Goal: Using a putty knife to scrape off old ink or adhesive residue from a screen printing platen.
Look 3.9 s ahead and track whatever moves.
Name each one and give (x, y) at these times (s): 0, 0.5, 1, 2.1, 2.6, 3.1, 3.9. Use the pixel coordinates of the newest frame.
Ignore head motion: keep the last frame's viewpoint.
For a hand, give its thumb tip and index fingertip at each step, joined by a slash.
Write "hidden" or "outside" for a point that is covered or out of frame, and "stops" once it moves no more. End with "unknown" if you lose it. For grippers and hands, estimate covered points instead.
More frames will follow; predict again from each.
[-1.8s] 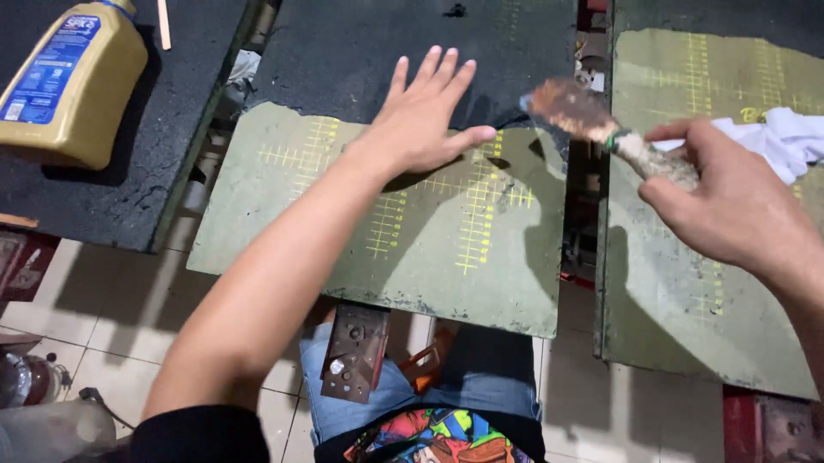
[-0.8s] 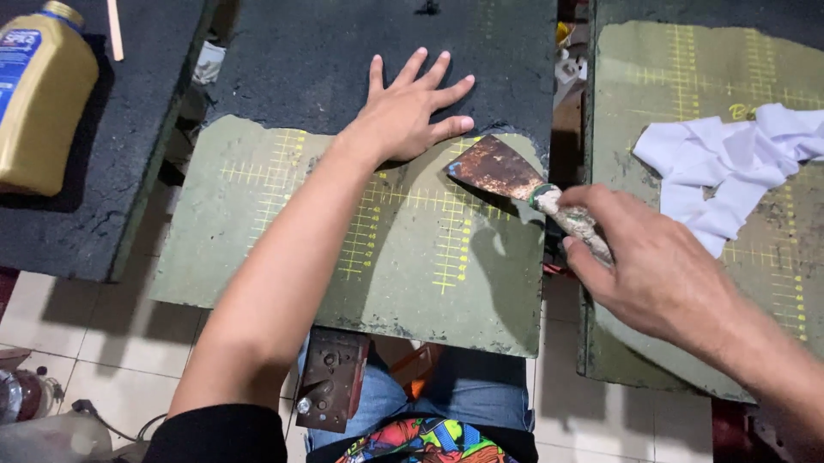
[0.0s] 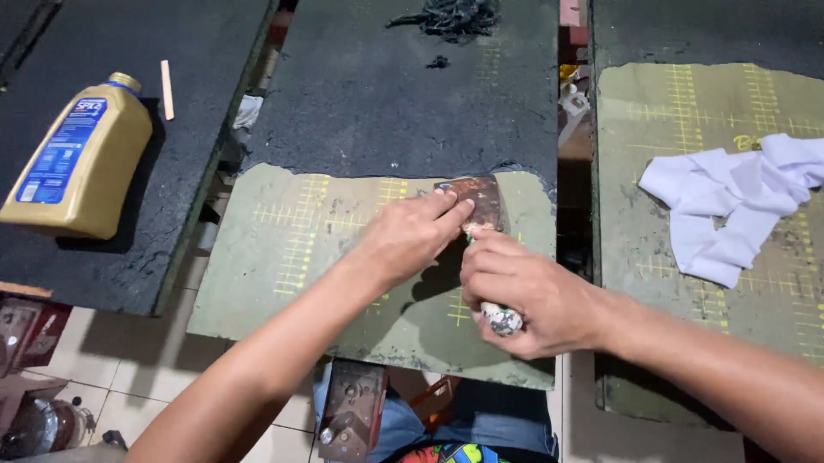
rusty putty knife: (480, 234) (483, 236) (486, 240) (456, 252) (451, 228) (450, 236) (475, 223)
left hand: (457, 225)/(467, 205) (453, 217)/(468, 205) (456, 218)/(472, 211) (433, 231)/(448, 222) (425, 209)/(439, 204) (427, 207)/(439, 202) (453, 205)/(466, 200)
right hand: (470, 319)/(475, 310) (460, 322)/(473, 312) (448, 326)/(467, 312) (422, 339)/(440, 328) (423, 308)/(438, 302) (418, 317)/(430, 305) (439, 295)/(452, 293)

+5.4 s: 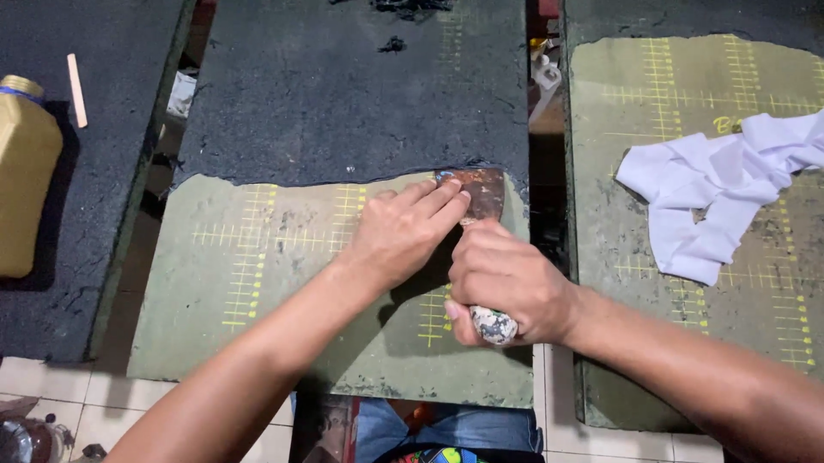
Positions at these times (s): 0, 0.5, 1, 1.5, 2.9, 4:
rusty putty knife: (480, 224) (481, 238) (484, 225) (484, 228) (382, 255) (331, 255)
left hand: (451, 204)/(460, 203) (448, 213)/(466, 198) (452, 209)/(458, 206) (455, 206)/(461, 204) (353, 223)/(370, 214) (310, 227)/(325, 223)
right hand: (446, 302)/(456, 306) (450, 338)/(453, 327) (454, 305)/(463, 307) (456, 323)/(471, 314) (352, 356)/(367, 335) (288, 364)/(313, 342)

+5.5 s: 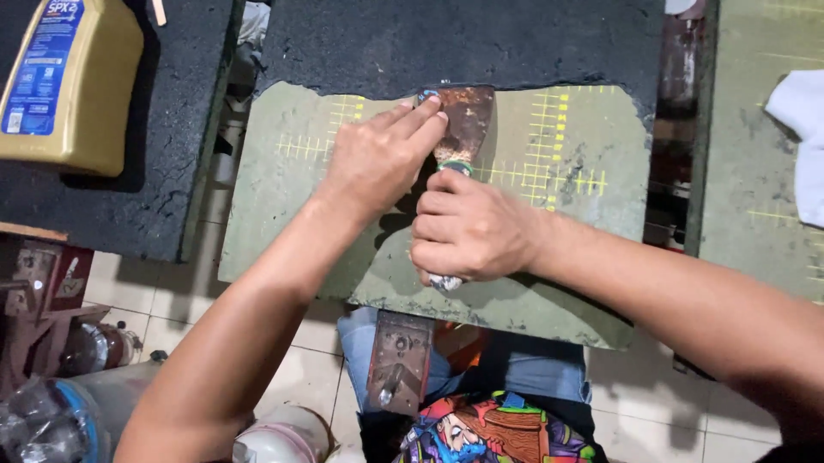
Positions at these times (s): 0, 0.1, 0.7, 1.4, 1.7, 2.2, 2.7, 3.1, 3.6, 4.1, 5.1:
rusty putty knife: (453, 165) (451, 165) (387, 170) (376, 160) (366, 185) (375, 139) (365, 159) (352, 164) (348, 156) (338, 175) (305, 116)
left hand: (428, 124)/(436, 127) (419, 119)/(434, 127) (364, 149)/(370, 144) (349, 120)/(364, 125) (340, 147)/(351, 153) (354, 126)/(364, 128) (341, 125)/(351, 127) (333, 141)/(337, 143) (330, 119)/(333, 129) (312, 136)/(320, 141) (299, 92)/(292, 90)
right hand: (414, 279)/(426, 251) (409, 275)/(422, 250) (340, 272)/(364, 256) (333, 262)/(354, 244) (314, 303)/(344, 278) (323, 233)/(346, 231) (315, 267)/(336, 245) (296, 258)/(322, 248) (299, 263)/(324, 244) (296, 298)/(318, 270) (262, 219)/(284, 206)

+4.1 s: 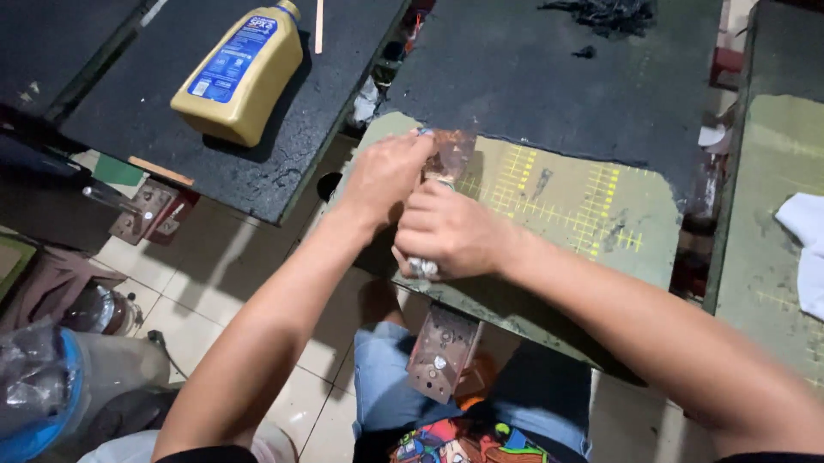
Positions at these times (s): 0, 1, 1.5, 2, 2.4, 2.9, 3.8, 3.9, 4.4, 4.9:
rusty putty knife: (440, 181) (422, 136) (409, 164) (412, 149) (404, 142) (401, 145) (396, 147) (399, 148) (392, 146) (400, 125)
left hand: (421, 152)/(424, 157) (416, 121)/(411, 118) (399, 152)/(397, 154) (398, 148)/(400, 143) (388, 124)/(403, 110) (390, 151)/(387, 143) (389, 148)/(383, 144) (389, 149)/(388, 140) (390, 139)/(389, 126) (351, 83)/(368, 98)
right hand: (392, 260)/(410, 246) (376, 198)/(393, 193) (343, 216)/(364, 212) (337, 195)/(352, 192) (354, 219)/(372, 207) (332, 177)/(352, 177) (333, 190)/(353, 189) (336, 201)/(354, 199) (309, 189)/(326, 173) (370, 178)/(381, 188)

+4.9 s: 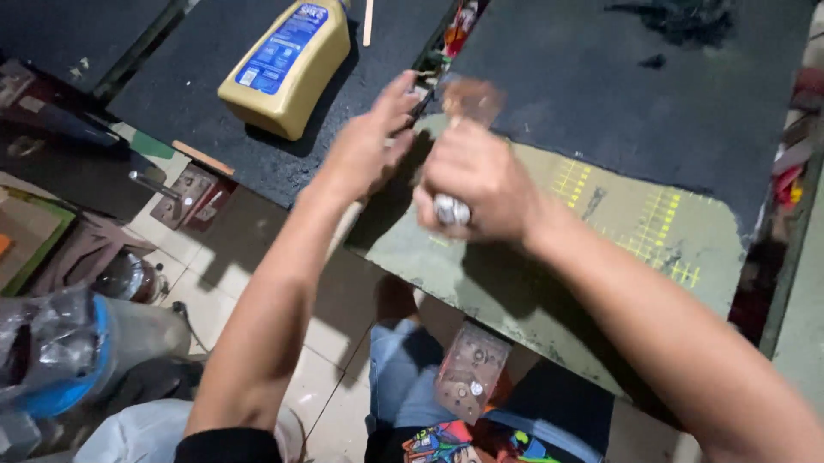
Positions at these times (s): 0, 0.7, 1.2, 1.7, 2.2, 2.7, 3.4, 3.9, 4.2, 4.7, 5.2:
rusty putty knife: (462, 131) (382, 152) (396, 141) (390, 160) (410, 141) (378, 143) (405, 134) (394, 109) (616, 110) (793, 239) outside
left hand: (413, 82)/(420, 94) (381, 143)/(389, 114) (392, 142)/(405, 127) (389, 141)/(400, 121) (405, 136)/(411, 120) (375, 130)/(388, 109) (388, 114)/(404, 93) (393, 107)/(405, 65) (487, 148)/(480, 67) (568, 188)/(569, 146) (558, 200)/(562, 158)
right hand: (425, 185)/(434, 196) (312, 199)/(333, 192) (332, 178)/(350, 181) (329, 213)/(344, 204) (342, 181)/(363, 181) (314, 210)/(325, 196) (332, 159)/(350, 162) (339, 162)/(344, 160) (570, 127)/(576, 62) outside outside

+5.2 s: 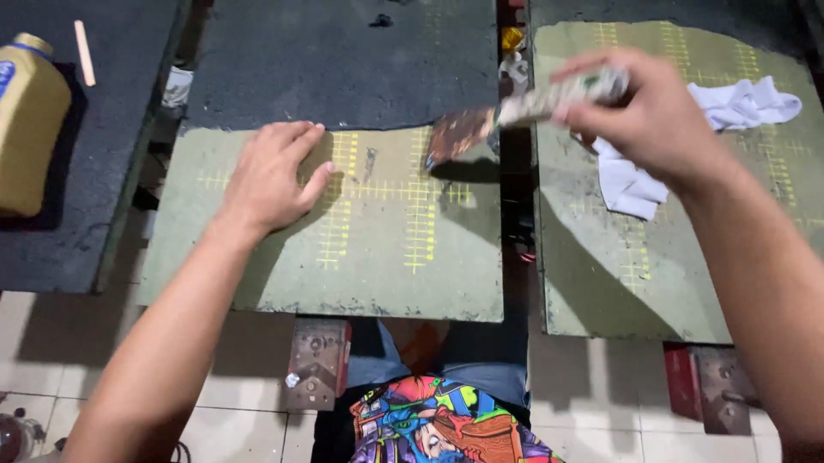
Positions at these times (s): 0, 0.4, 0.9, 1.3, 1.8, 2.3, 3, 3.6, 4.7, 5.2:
rusty putty knife: (512, 113) (570, 78) (525, 44) (508, 44) (507, 54) (521, 32) (468, 223) (478, 212) (476, 199) (478, 183)
left hand: (330, 167)/(320, 128) (342, 162)/(325, 122) (498, 108)/(500, 105) (486, 96)/(483, 103) (483, 104)/(473, 111) (482, 84)/(483, 89) (446, 170)/(468, 166) (445, 174)/(480, 161) (447, 160)/(472, 148) (439, 168)/(469, 118)
right hand: (559, 119)/(556, 87) outside outside outside/(494, 9) outside/(494, 27) outside (469, 257)/(442, 238) (476, 242)/(458, 226) (459, 232)/(466, 213) (485, 209)/(470, 211)

